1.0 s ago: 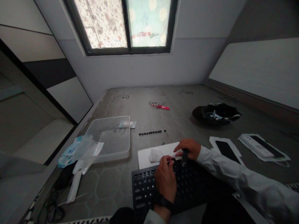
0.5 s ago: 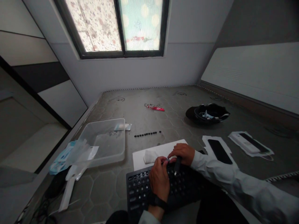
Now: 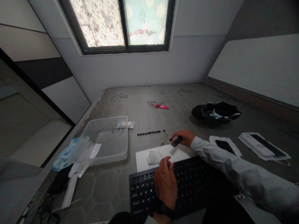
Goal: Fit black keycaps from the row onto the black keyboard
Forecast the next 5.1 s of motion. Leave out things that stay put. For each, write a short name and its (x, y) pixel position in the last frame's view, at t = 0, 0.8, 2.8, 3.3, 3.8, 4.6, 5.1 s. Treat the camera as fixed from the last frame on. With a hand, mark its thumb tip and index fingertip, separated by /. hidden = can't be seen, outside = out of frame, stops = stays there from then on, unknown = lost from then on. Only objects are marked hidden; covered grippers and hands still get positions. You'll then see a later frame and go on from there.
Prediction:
black keycap puller tool: (177, 142) (166, 127) (166, 128) (173, 122) (223, 138) (209, 154) (206, 152)
black keycap: (171, 140) (166, 131) stops
left hand: (170, 165)/(171, 159) (170, 166)/(172, 160) (171, 165)/(173, 160) (171, 165)/(172, 160) (172, 167)/(173, 162) (185, 174)/(186, 165) (185, 174)/(186, 165)
right hand: (174, 142)/(171, 140) (167, 131)/(168, 128) (168, 132)/(167, 128) (172, 124)/(172, 123) (212, 133)/(204, 137) (196, 152)/(198, 158) (192, 151)/(193, 158)

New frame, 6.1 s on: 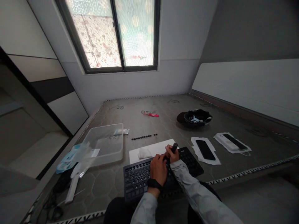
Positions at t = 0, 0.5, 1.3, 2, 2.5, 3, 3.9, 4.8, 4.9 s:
black keycap puller tool: (173, 149) (172, 151) (182, 156) (192, 160) (177, 162) (173, 164) stops

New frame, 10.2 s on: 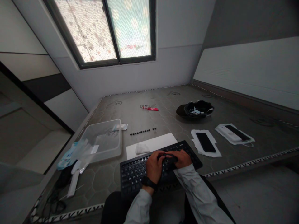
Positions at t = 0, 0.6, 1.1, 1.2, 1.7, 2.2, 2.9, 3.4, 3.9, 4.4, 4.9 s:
black keycap puller tool: (171, 159) (171, 159) (171, 160) (171, 159) (171, 158) (171, 156) (166, 124) (160, 122) stops
black keycap: hidden hidden hidden hidden (164, 154) (161, 152) (162, 128) (159, 128) stops
right hand: (168, 154)/(165, 153) (168, 154)/(166, 154) (168, 154)/(165, 154) (168, 154)/(165, 154) (168, 154)/(165, 154) (172, 156)/(167, 153) (163, 129)/(163, 127) (160, 128)/(160, 126) stops

